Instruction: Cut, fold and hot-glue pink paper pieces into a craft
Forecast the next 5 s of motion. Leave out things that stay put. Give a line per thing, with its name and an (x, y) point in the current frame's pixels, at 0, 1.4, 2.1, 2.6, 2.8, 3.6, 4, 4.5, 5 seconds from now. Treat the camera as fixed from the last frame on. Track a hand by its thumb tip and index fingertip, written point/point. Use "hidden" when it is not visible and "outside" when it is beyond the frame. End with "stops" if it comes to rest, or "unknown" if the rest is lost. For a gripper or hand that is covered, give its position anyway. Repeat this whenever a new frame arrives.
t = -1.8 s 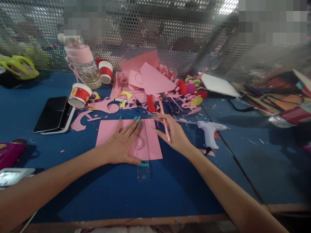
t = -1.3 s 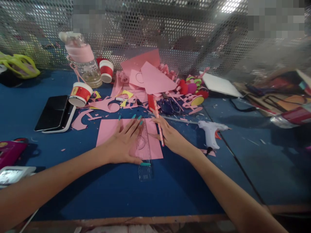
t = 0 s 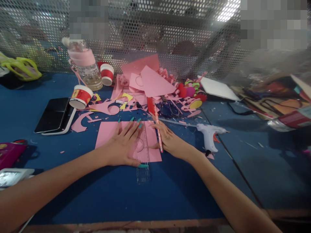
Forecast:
pink pencil: (158, 129) (159, 129) (181, 125) (187, 122) (186, 124) (184, 123) (177, 123) (167, 127) (164, 131)
right hand: (151, 146)/(148, 126) (151, 145)/(149, 127) (176, 121)/(167, 118) (183, 115)/(180, 119) (183, 115)/(180, 122) (181, 115)/(177, 123) (174, 118)/(172, 123) (163, 123)/(161, 126) (159, 128)/(159, 133)

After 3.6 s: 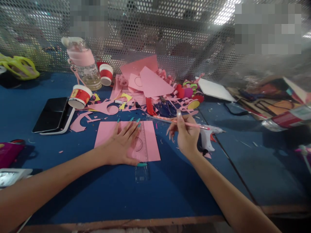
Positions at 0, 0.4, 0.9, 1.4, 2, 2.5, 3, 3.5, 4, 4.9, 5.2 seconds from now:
clear plastic stencil ruler: (140, 150) (141, 149) (140, 150) (140, 150) (140, 149) (140, 149) (140, 149) (141, 149) (141, 149) (140, 149) (133, 139)
pink pencil: (182, 123) (176, 123) (165, 126) (162, 130) (168, 136) (176, 144) (174, 147) (164, 129) (163, 132) (176, 141) (178, 127)
left hand: (142, 165)/(141, 129) (142, 165)/(142, 128) (142, 164)/(141, 128) (143, 165)/(141, 129) (141, 165)/(141, 128) (142, 167)/(141, 128) (143, 166)/(141, 128) (141, 165)/(141, 129) (141, 165)/(141, 128) (142, 165)/(141, 127) (138, 154)/(134, 122)
right hand: (179, 115)/(176, 122) (173, 118)/(171, 123) (162, 123)/(160, 126) (157, 128)/(158, 132) (161, 134)/(163, 141) (168, 140)/(171, 152) (167, 142)/(168, 154) (159, 127)/(158, 132) (158, 129)/(160, 136) (172, 132)/(169, 145) (173, 123)/(167, 126)

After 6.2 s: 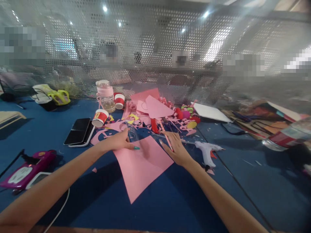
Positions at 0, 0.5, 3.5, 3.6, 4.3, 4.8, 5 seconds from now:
pink paper sheet: (141, 162) (119, 155) (135, 167) (134, 165) (136, 162) (138, 155) (140, 159)
clear plastic stencil ruler: (134, 137) (144, 137) stops
left hand: (136, 148)/(131, 129) (118, 135)/(128, 136) (129, 168)/(130, 168) (131, 167)/(131, 157) (132, 174)/(136, 145) (134, 166)/(138, 145) (138, 157)/(138, 146)
right hand: (163, 143)/(161, 133) (167, 138)/(163, 133) (152, 164)/(159, 172) (151, 161)/(161, 168) (151, 155)/(160, 149) (155, 150)/(158, 146) (157, 148)/(160, 148)

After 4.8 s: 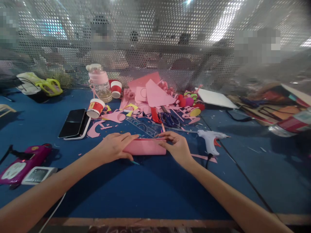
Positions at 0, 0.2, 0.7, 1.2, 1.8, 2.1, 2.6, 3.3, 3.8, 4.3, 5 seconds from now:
pink paper sheet: (138, 147) (140, 150) (136, 148) (135, 152) (136, 152) (136, 151) (136, 152) (135, 152) (138, 150) (144, 141) (143, 140)
left hand: (134, 158)/(137, 136) (137, 149)/(137, 137) (134, 142)/(138, 136) (135, 146)/(138, 140) (135, 145)/(140, 140) (135, 145)/(140, 140) (135, 143)/(140, 141) (132, 142)/(139, 142) (132, 142)/(137, 138) (125, 132)/(128, 128) (125, 130)/(126, 128)
right hand: (156, 141)/(158, 136) (157, 139)/(161, 139) (154, 146)/(157, 144) (153, 143)/(159, 147) (156, 141)/(155, 139) (156, 140)/(154, 139) (156, 139)/(154, 137) (156, 141)/(153, 138) (160, 137)/(157, 135) (168, 131)/(166, 129) (168, 131)/(166, 129)

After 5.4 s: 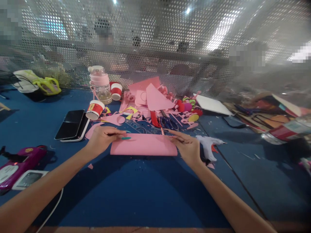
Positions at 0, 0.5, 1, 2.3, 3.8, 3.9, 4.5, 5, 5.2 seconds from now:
pink paper sheet: (144, 144) (143, 144) (143, 145) (137, 147) (137, 148) (137, 148) (137, 148) (137, 144) (138, 148)
left hand: (123, 134)/(126, 133) (123, 134)/(127, 132) (123, 135)/(128, 134) (102, 158)/(116, 151) (119, 140)/(121, 136) (119, 140)/(121, 136) (119, 141)/(121, 137) (111, 144)/(120, 141) (107, 153)/(118, 150)
right hand: (169, 137)/(167, 131) (169, 137)/(167, 135) (168, 138)/(169, 139) (167, 151)/(159, 153) (162, 140)/(161, 135) (163, 140)/(161, 136) (161, 141)/(161, 141) (165, 143)/(161, 147) (166, 149)/(162, 154)

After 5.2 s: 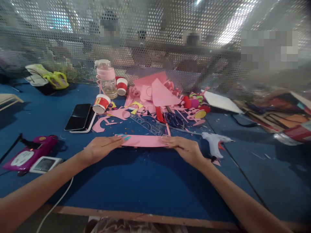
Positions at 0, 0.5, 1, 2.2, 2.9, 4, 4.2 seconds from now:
left hand: (114, 145)/(124, 142) (115, 156)/(127, 152) (119, 149)/(126, 147) (123, 132)/(126, 130) (124, 129)/(127, 127) (125, 128)/(124, 125) (126, 129)/(125, 128)
right hand: (172, 144)/(167, 149) (172, 151)/(166, 156) (164, 146)/(166, 148) (169, 133)/(169, 136) (170, 132)/(170, 132) (171, 130)/(172, 134) (171, 131)/(172, 134)

